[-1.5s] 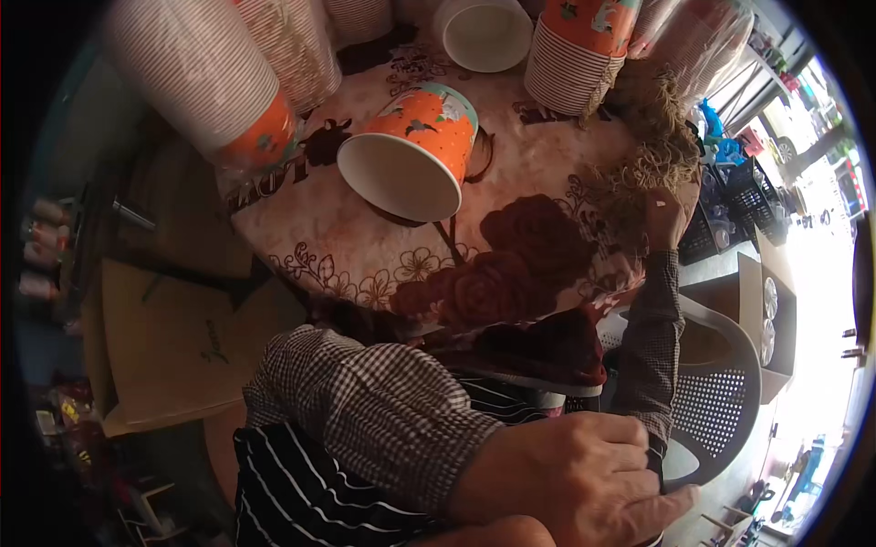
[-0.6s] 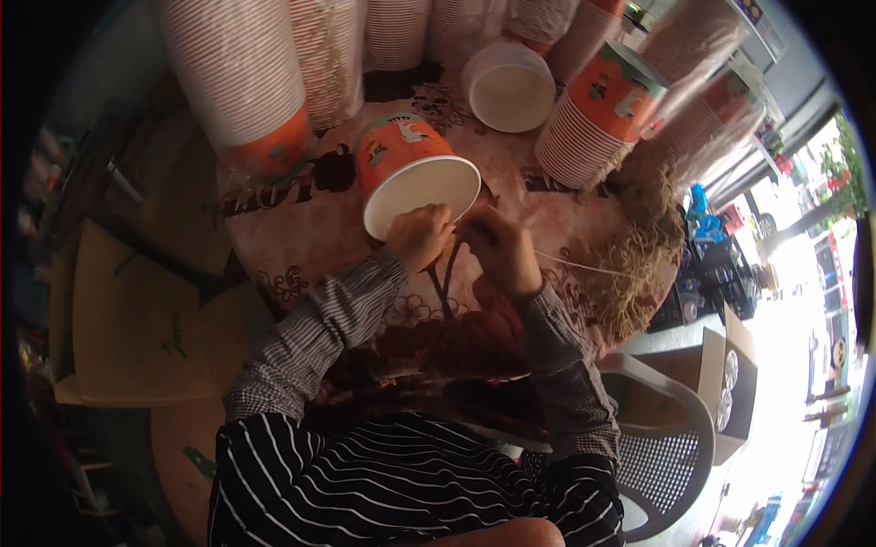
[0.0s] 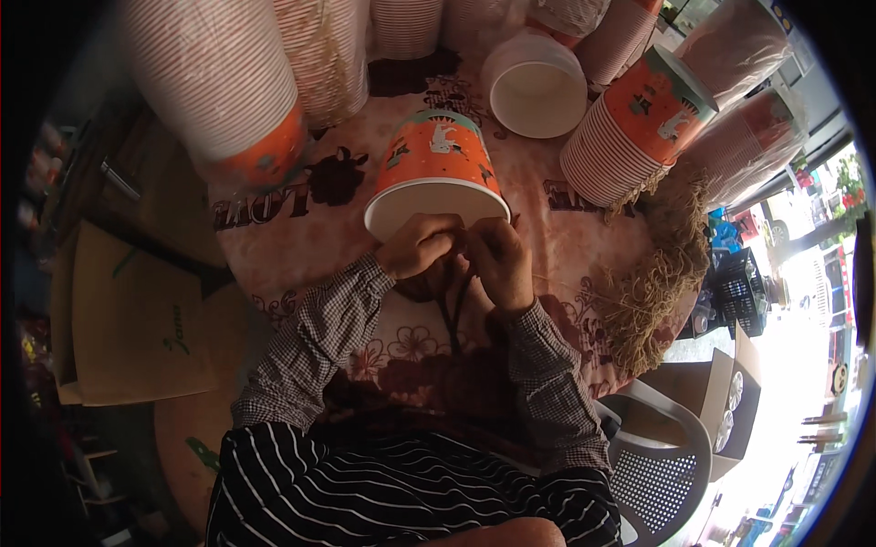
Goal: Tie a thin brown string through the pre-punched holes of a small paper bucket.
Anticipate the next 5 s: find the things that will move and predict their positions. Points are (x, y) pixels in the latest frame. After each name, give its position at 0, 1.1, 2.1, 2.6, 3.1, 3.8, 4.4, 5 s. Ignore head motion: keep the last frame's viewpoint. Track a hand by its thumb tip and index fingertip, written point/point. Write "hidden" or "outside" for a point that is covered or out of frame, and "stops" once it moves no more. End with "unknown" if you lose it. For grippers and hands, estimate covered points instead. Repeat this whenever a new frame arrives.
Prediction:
orange Halloween paper bucket: (437, 172) (447, 182) (442, 182) (443, 181) (445, 181) (433, 161) (454, 153) (474, 151)
thin brown string: (465, 231) (468, 237) (470, 238) (470, 239) (473, 239) (488, 215) (497, 209) (506, 210)
left hand: (460, 236)/(468, 240) (463, 236)/(465, 238) (461, 233)/(467, 229) (461, 237)/(463, 232) (460, 233)/(460, 226) (460, 229)/(468, 201) (444, 207)/(446, 176) (437, 214)/(448, 196)
right hand: (473, 237)/(472, 233) (476, 245)/(480, 235) (477, 243)/(487, 232) (478, 242)/(485, 239) (484, 244)/(489, 236) (509, 220)/(501, 220) (515, 214)/(509, 216) (525, 216)/(518, 216)

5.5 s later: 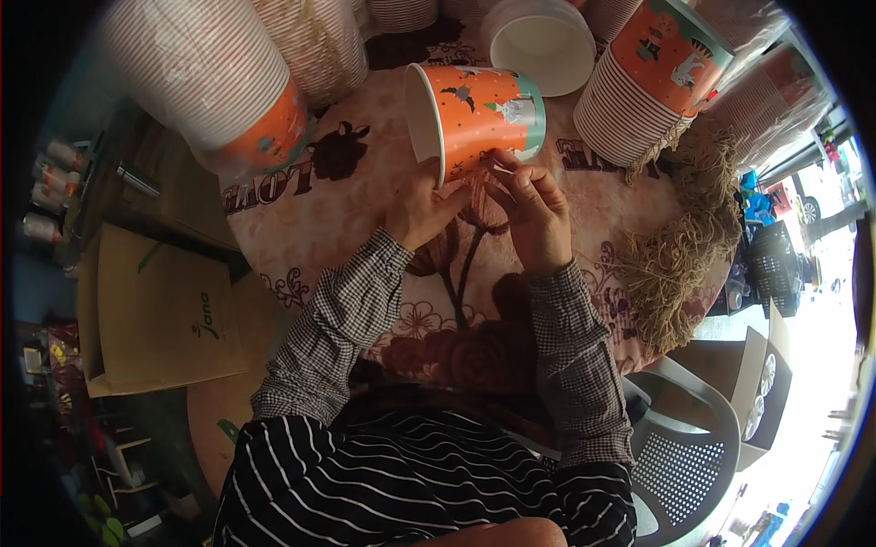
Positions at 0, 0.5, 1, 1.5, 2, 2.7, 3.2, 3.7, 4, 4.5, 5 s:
orange Halloween paper bucket: (472, 119) (473, 113) (452, 112) (434, 103) stops
thin brown string: (504, 168) (499, 172) (499, 175) (473, 197) (471, 198) (478, 197) (476, 207) (475, 198) (476, 196) (474, 204) (468, 197)
left hand: (467, 184)/(465, 164) (444, 159)/(437, 138) (463, 179)/(458, 165) (453, 181)/(465, 209) (464, 186)/(464, 197) (467, 189)/(463, 185) (473, 196)/(469, 192) (472, 193)/(465, 189) (472, 192)/(468, 187) (468, 195)/(470, 189) (465, 189)/(465, 184)
right hand: (529, 175)/(519, 174) (523, 177)/(513, 176) (521, 177)/(513, 174) (495, 195)/(488, 192) (483, 201)/(481, 199) (485, 199)/(488, 191) (481, 208)/(482, 197) (479, 203)/(481, 202) (482, 199)/(484, 199) (485, 203)/(483, 207) (477, 200)/(480, 201)

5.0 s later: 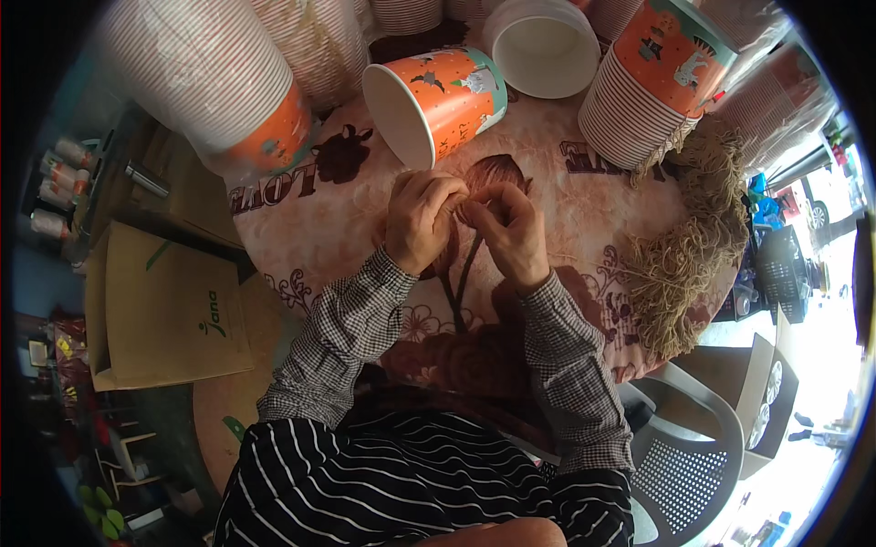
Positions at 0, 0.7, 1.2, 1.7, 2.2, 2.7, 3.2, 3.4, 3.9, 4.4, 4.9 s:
orange Halloween paper bucket: (433, 105) (433, 105) (433, 105) (432, 100) (486, 129) (481, 124) (440, 130) (410, 152) (432, 119) (459, 113) (507, 130)
thin brown string: (465, 200) (462, 202) (462, 200) (520, 174) (539, 163) (535, 160) (500, 176) (557, 254) (492, 180) (548, 242) (535, 227)
left hand: (462, 192)/(461, 187) (457, 191)/(457, 186) (459, 189)/(458, 184) (421, 105)/(424, 92) (471, 193)/(480, 182) (447, 169)/(454, 153) (460, 184)/(465, 172) (475, 191)/(470, 165) (459, 175)/(453, 158) (447, 167)/(450, 154) (437, 164)/(448, 156)
right hand: (474, 203)/(478, 204) (471, 211)/(474, 205) (474, 203)/(476, 201) (523, 173)/(520, 175) (558, 165)/(553, 162) (553, 165)/(549, 161) (507, 182)/(507, 172) (486, 193)/(487, 185) (502, 186)/(503, 179) (470, 207)/(473, 198) (464, 213)/(466, 206)

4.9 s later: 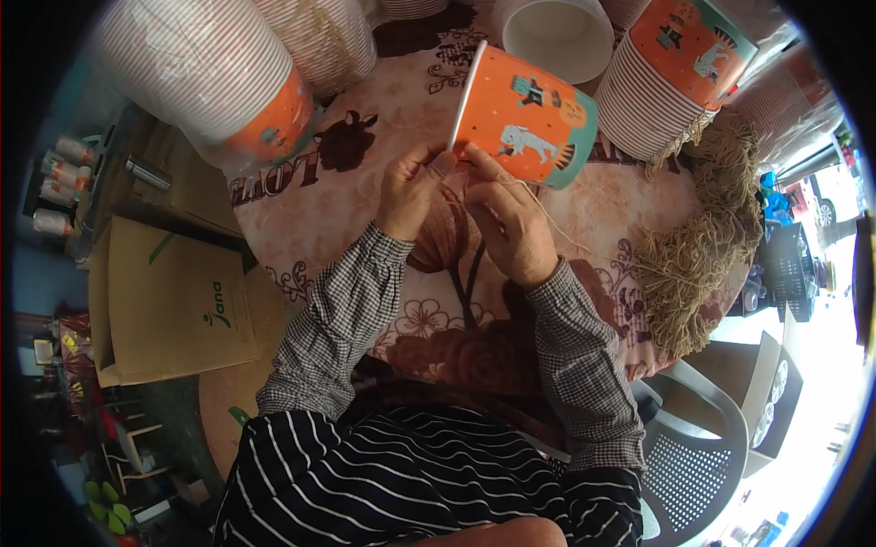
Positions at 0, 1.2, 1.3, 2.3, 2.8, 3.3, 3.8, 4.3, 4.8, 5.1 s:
orange Halloween paper bucket: (521, 116) (502, 112) (502, 112) (504, 113) (500, 113) (475, 98) (407, 150) (409, 149) (418, 121) (458, 111)
thin brown string: (550, 219) (495, 174) (494, 175) (496, 175) (495, 175) (470, 168) (475, 163) (511, 201) (518, 172) (507, 170)
left hand: (448, 151)/(459, 142) (478, 170)/(481, 153) (479, 171)/(481, 154) (484, 178)/(484, 154) (485, 179)/(485, 171) (464, 159)/(458, 157) (473, 168)/(469, 161) (508, 202)/(507, 194) (515, 170)/(515, 160) (510, 163)/(509, 135)
right hand: (475, 203)/(478, 196) (504, 179)/(505, 179) (504, 179)/(504, 179) (505, 178)/(506, 180) (499, 180)/(503, 176) (486, 192)/(490, 158) (482, 197)/(482, 149) (480, 206)/(476, 188) (484, 195)/(484, 187) (498, 193)/(497, 183)

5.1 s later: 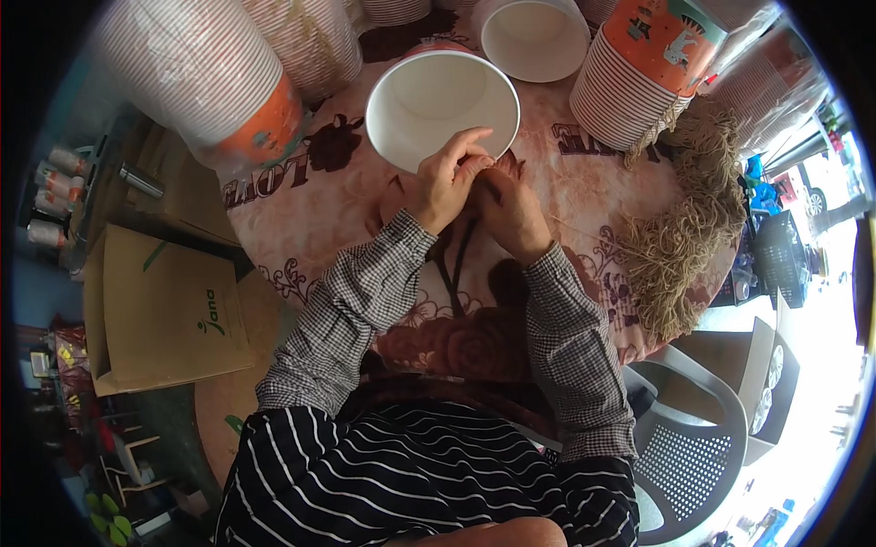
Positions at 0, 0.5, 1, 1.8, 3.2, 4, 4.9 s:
orange Halloween paper bucket: (442, 109) (411, 126) (415, 124) (412, 127) (418, 126) (384, 127) (406, 128)
thin brown string: (490, 164) (480, 186) (487, 165) (495, 167) (494, 162) (480, 161) (488, 163)
left hand: (492, 157)/(490, 130) (483, 159)/(475, 125) (484, 163)/(481, 129) (490, 173)/(492, 163) (488, 166)/(487, 159) (478, 164)/(479, 155) (481, 161)/(487, 163)
right hand: (482, 186)/(481, 177) (491, 173)/(493, 156) (498, 167)/(492, 154) (502, 161)/(507, 169) (507, 160)/(502, 160) (497, 172)/(493, 159) (498, 170)/(500, 159)

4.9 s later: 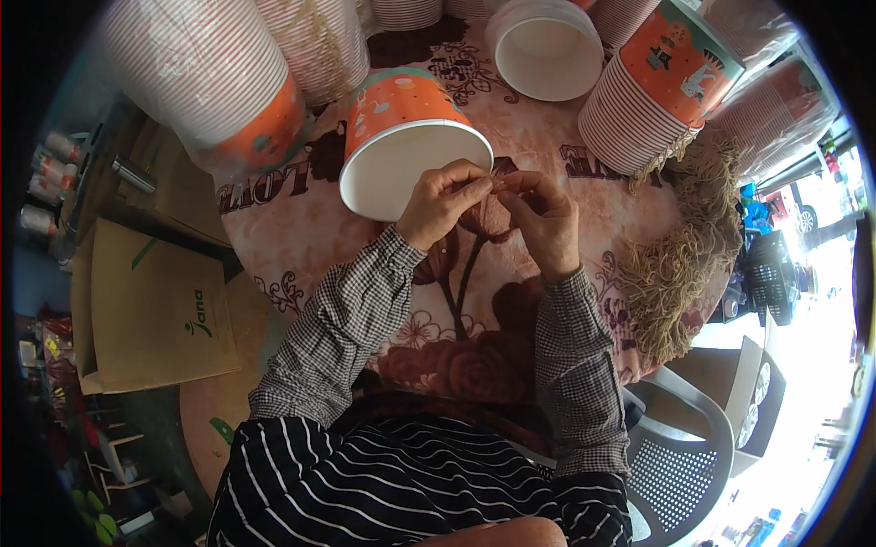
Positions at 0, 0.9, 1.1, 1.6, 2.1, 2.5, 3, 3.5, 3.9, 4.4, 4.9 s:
thin brown string: (494, 185) (497, 185) (499, 186) (506, 179) (495, 184) (497, 188) (499, 202) (497, 182) (495, 184) (499, 189) (494, 197)
left hand: (488, 182)/(493, 183) (493, 187)/(494, 185) (492, 188)/(491, 182) (492, 186)/(487, 177) (491, 177)/(494, 180) (493, 185)/(502, 190) (500, 208)/(502, 201) (494, 185)/(499, 186) (492, 185)/(489, 184) (495, 194)/(493, 183) (488, 195)/(488, 188)
right hand: (504, 192)/(507, 180) (503, 194)/(503, 182) (509, 191)/(510, 183) (530, 182)/(534, 177) (503, 199)/(506, 191) (501, 199)/(502, 190) (504, 197)/(503, 189) (508, 191)/(505, 185) (503, 194)/(509, 189) stops

